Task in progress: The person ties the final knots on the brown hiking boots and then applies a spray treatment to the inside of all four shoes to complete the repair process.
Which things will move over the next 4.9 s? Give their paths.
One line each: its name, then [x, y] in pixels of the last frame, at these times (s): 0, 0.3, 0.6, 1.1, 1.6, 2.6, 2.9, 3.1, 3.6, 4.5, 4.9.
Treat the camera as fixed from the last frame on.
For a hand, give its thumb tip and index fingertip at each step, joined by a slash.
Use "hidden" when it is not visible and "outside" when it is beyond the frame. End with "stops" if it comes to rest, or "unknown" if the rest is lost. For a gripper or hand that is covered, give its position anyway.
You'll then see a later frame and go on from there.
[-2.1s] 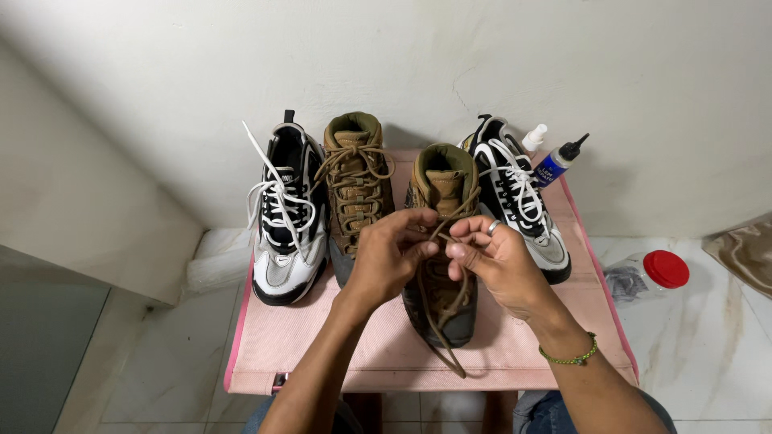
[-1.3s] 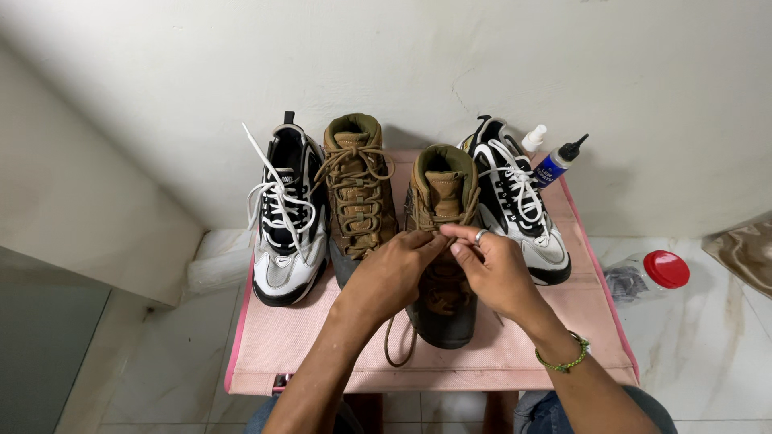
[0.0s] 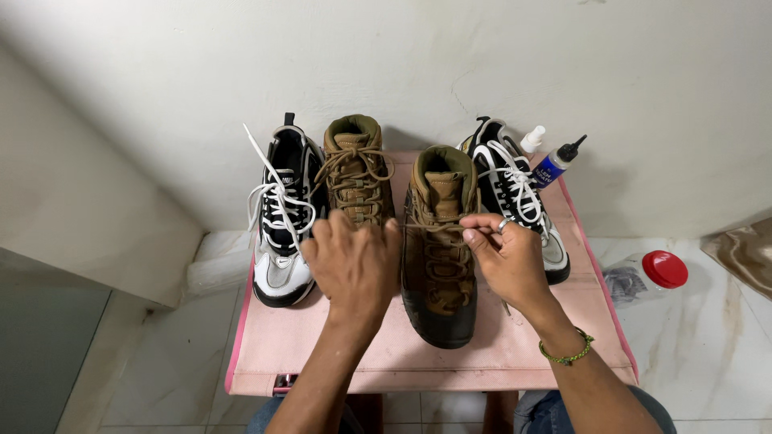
brown boot lace: [437, 227] [444, 226] [447, 224] [446, 201] [447, 198] [446, 213] [456, 210] [462, 207] [446, 199] [462, 206] [462, 208]
left hand: [394, 224]/[371, 249] [423, 215]/[397, 190] [438, 236]/[430, 235] [427, 204]/[429, 222] [402, 193]/[418, 209] [447, 219]/[442, 217] [452, 213]/[454, 202] [452, 211]/[461, 195] [418, 185]/[424, 189] [460, 207]/[464, 203] [460, 209]/[465, 208]
right hand: [468, 232]/[463, 223] [473, 231]/[488, 212] [461, 227]/[462, 221] [462, 207]/[483, 192] [475, 207]/[479, 201] [454, 220]/[447, 200] [466, 210]/[461, 206] [480, 204]/[472, 201] [481, 198]/[486, 204] [468, 207]/[464, 197] [466, 208]/[463, 197]

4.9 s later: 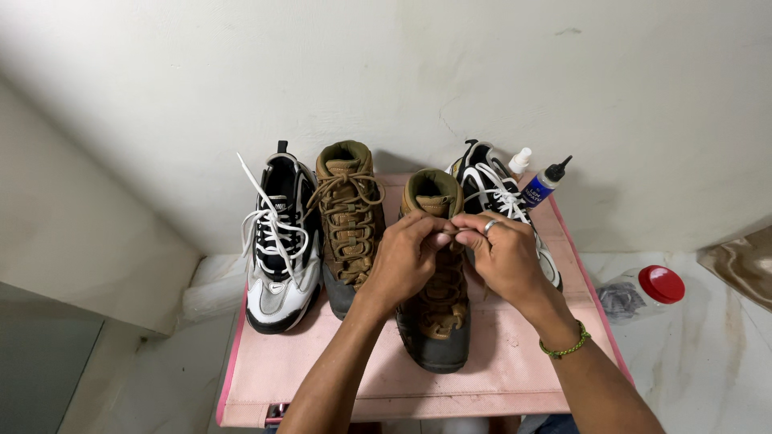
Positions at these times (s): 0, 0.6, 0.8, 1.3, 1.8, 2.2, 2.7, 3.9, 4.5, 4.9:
brown boot lace: [451, 230] [434, 226] [432, 229] [441, 220] [438, 222] [439, 228] [432, 218] [442, 228] [443, 226] [399, 267]
left hand: [449, 231]/[454, 230] [413, 209]/[425, 214] [415, 212]/[427, 217] [431, 220]/[440, 227] [436, 224]/[439, 214] [432, 222]/[431, 204] [425, 200]/[432, 207] [396, 221]/[405, 223] [387, 230]/[390, 226] [337, 292]/[323, 267]
right hand: [455, 230]/[452, 219] [451, 243]/[451, 249] [461, 237]/[457, 251] [458, 212]/[450, 210] [437, 231]/[444, 208] [451, 213]/[441, 214] [438, 219]/[436, 221] [476, 234]/[475, 243] [490, 233]/[498, 250] [439, 228]/[443, 242]

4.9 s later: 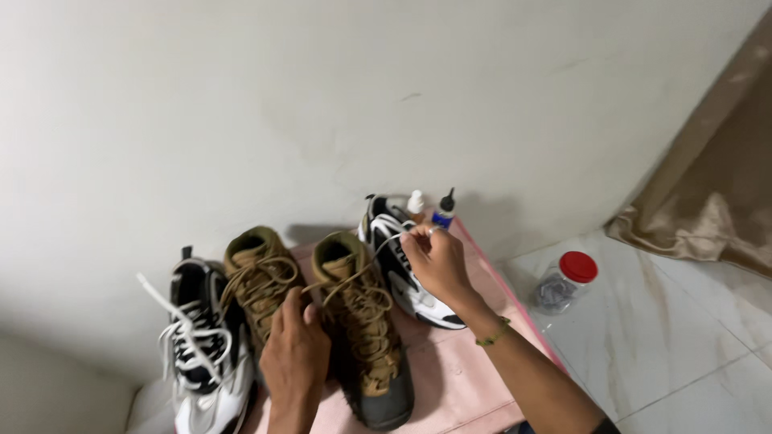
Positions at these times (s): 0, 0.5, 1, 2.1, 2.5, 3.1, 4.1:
brown boot lace: [352, 281] [422, 237] stops
small spray bottle with white nozzle: [416, 209] [351, 220] [345, 204] [431, 167] [443, 178] [588, 122] hidden
left hand: [313, 312]/[298, 288] [245, 363]/[228, 351] [243, 362]/[227, 348] [389, 265]/[384, 233] [383, 273]/[379, 241] [351, 293]/[342, 273] [368, 261]/[358, 239]
right hand: [406, 238]/[412, 250] [347, 236]/[342, 225] [336, 210]/[339, 197] [421, 187]/[408, 179] [410, 208]/[392, 195] [457, 146]/[465, 129] [489, 162]/[478, 160]

